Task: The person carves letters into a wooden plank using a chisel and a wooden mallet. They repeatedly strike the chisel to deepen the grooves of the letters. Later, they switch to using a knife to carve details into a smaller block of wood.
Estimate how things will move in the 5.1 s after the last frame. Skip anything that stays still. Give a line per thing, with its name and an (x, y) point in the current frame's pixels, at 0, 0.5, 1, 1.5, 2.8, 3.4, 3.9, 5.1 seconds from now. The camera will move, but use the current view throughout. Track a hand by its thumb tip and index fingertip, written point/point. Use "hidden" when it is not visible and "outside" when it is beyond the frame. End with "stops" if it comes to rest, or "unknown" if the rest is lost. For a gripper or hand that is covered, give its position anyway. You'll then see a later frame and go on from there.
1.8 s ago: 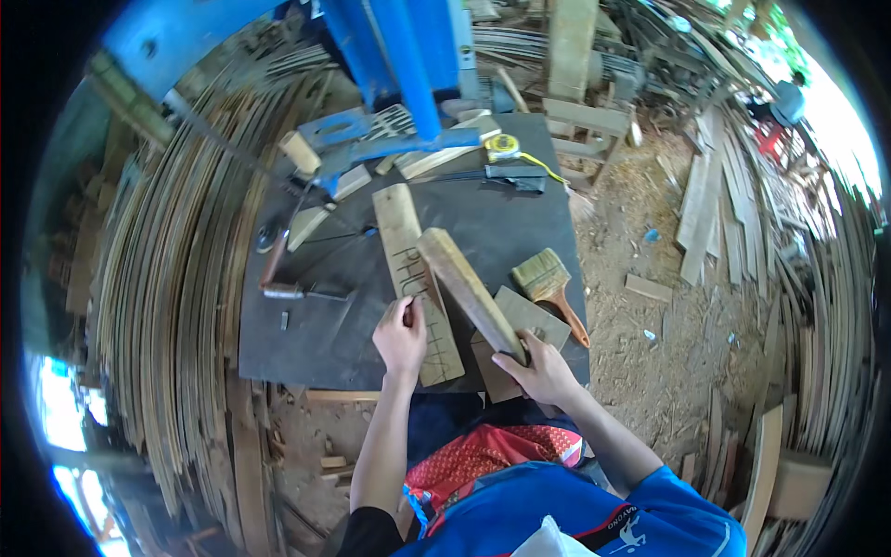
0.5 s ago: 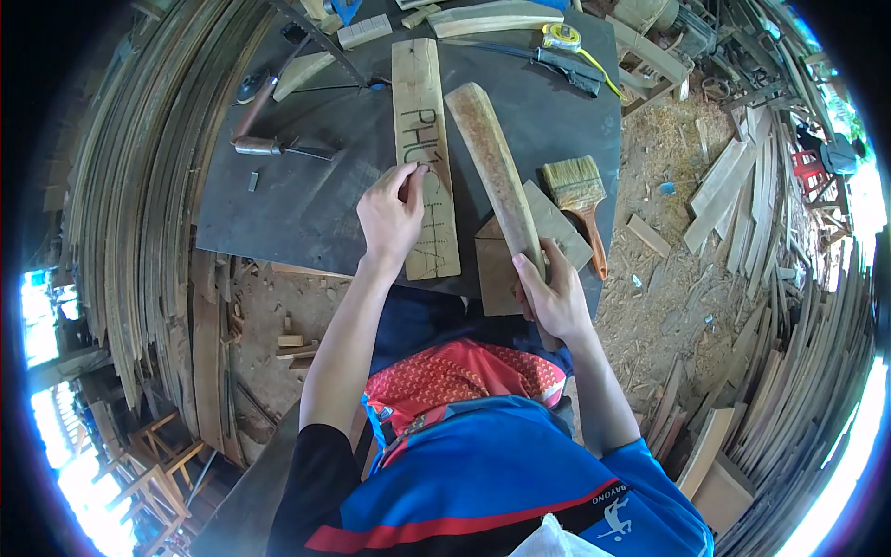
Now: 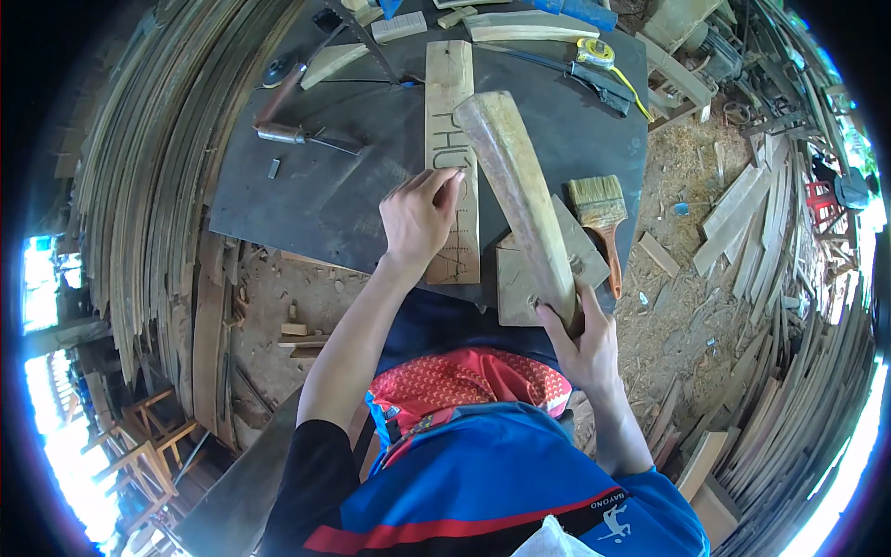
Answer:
long wooden mallet stick: (526, 206) (510, 221) (529, 212) (535, 212) (522, 221) (520, 190) stops
right hand: (542, 310)/(565, 278) (547, 313)/(568, 277) (543, 304)/(549, 283) (551, 308)/(563, 286) (545, 308)/(561, 283) (522, 232)/(529, 242) (517, 233)/(522, 240) (517, 239)/(525, 237)

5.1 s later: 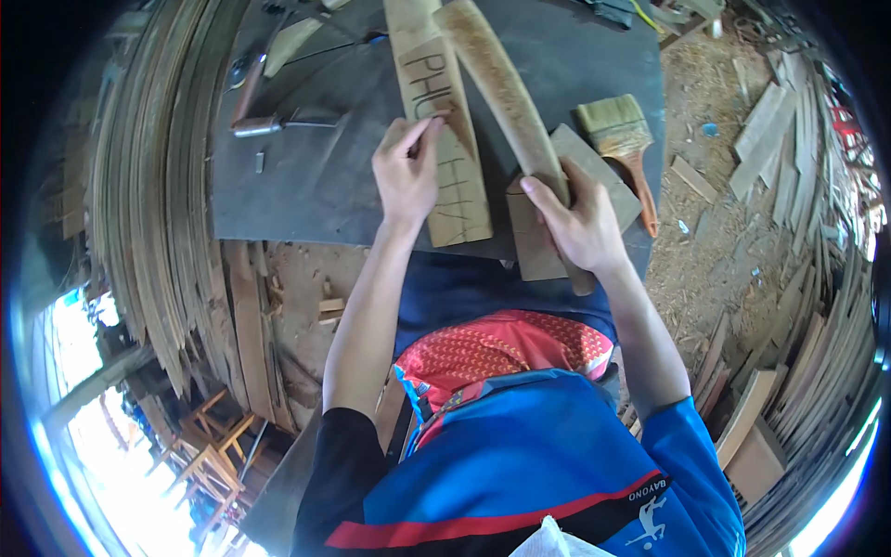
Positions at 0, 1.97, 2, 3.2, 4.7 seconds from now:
small thin metal chisel: (440, 116) (461, 113) (463, 114) (445, 116) (442, 118)
left hand: (437, 124)/(441, 112) (455, 127)/(454, 121) (456, 127)/(455, 122) (444, 124)/(440, 123) (438, 127)/(436, 122)

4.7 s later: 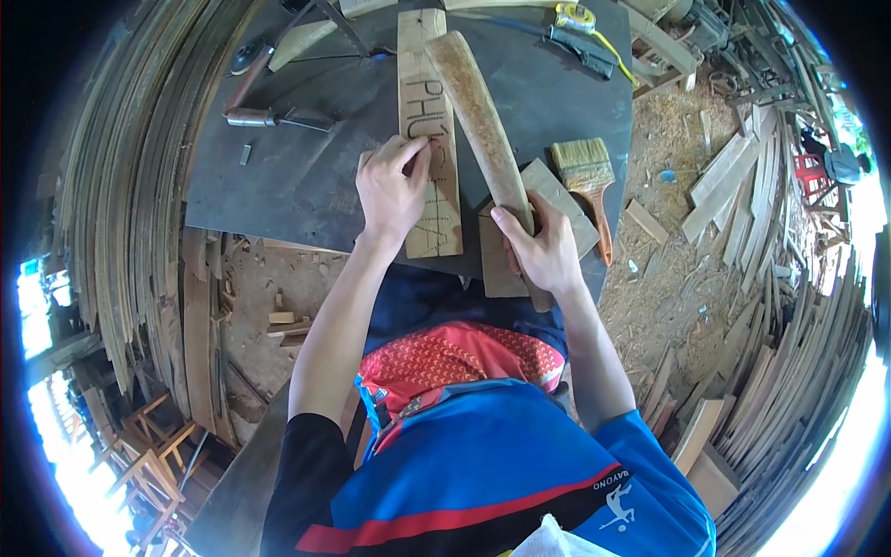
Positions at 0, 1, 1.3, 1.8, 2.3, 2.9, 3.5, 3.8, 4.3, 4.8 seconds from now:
long wooden mallet stick: (496, 157) (509, 172) (511, 177) (504, 199) (540, 192) (527, 192) (515, 187) (525, 198) (508, 196) (510, 197)
right hand: (496, 211)/(506, 208) (533, 256)/(556, 234) (542, 274)/(567, 247) (543, 284)/(563, 260) (551, 286)/(563, 270) (544, 284)/(555, 271) (540, 285)/(557, 266) (540, 291)/(556, 275) (532, 300)/(559, 273) (546, 296)/(572, 261)

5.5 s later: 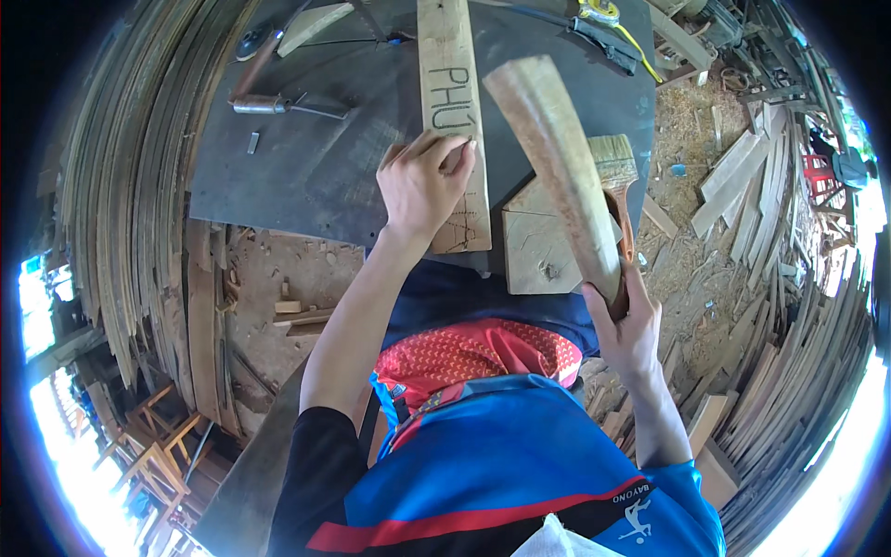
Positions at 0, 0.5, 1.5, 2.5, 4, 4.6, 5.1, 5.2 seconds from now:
long wooden mallet stick: (571, 178) (557, 192) (577, 204) (550, 183) (555, 200) (553, 199) (545, 189) (544, 180)
left hand: (467, 141)/(462, 141) (457, 137)/(453, 137) (485, 149)/(480, 146) (484, 152)/(485, 143) (464, 145)/(458, 139) (462, 150)/(458, 144) stops
right hand: (585, 290)/(606, 262) (566, 290)/(578, 270) (584, 300)/(611, 285) (575, 270)/(595, 256) (564, 248)/(572, 242) (563, 249)/(572, 253) (555, 251)/(576, 243) (551, 249)/(584, 233)

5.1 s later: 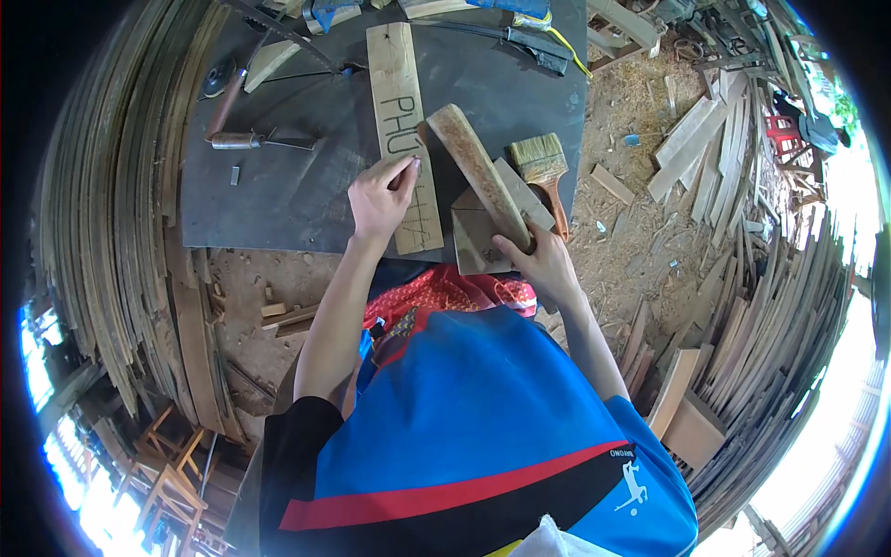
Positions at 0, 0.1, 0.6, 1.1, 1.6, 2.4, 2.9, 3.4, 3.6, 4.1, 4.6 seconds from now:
long wooden mallet stick: (487, 188) (486, 180) (476, 206) (488, 200) (509, 203) (504, 199) (501, 197) (497, 181) (487, 177) (472, 166) (493, 154)
left hand: (414, 164)/(411, 158) (415, 166)/(412, 162) (419, 171)/(414, 166) (419, 171)/(416, 167) (424, 163)/(422, 156) (443, 160)/(430, 151) (443, 156)/(429, 158) (457, 218)/(408, 167) (454, 214)/(405, 166) (450, 213)/(410, 170) (437, 168)/(435, 158)
right hand: (498, 239)/(519, 229) (494, 238)/(524, 220) (506, 274)/(523, 246) (506, 276)/(526, 254) (519, 262)/(535, 263) (515, 257)/(530, 256) (512, 255)/(527, 251) (508, 243)/(527, 226) (502, 241)/(522, 223) (500, 230)/(518, 210) (500, 205)/(512, 188)

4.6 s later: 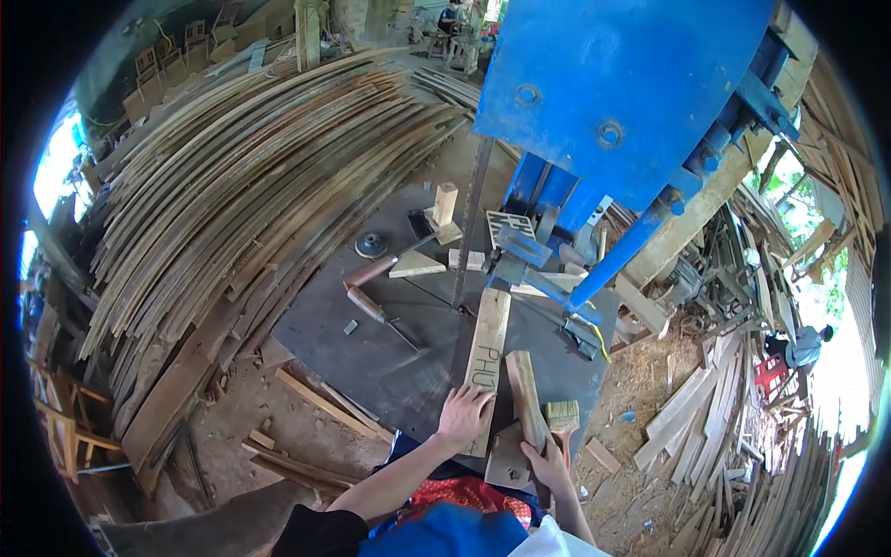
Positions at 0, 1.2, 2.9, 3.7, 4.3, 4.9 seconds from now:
long wooden mallet stick: (528, 407) (530, 415) (529, 415) (526, 443) (519, 440) (517, 440)
left hand: (492, 403)/(492, 396) (499, 398)/(493, 396) (480, 407)/(479, 401) (474, 396)/(473, 376) (478, 399)/(482, 380) (482, 403)/(486, 377)
right hand: (522, 444)/(532, 434) (522, 445)/(530, 444) (523, 444)/(528, 448) (516, 473)/(518, 477) (512, 472)/(517, 478) (517, 494)/(531, 486)

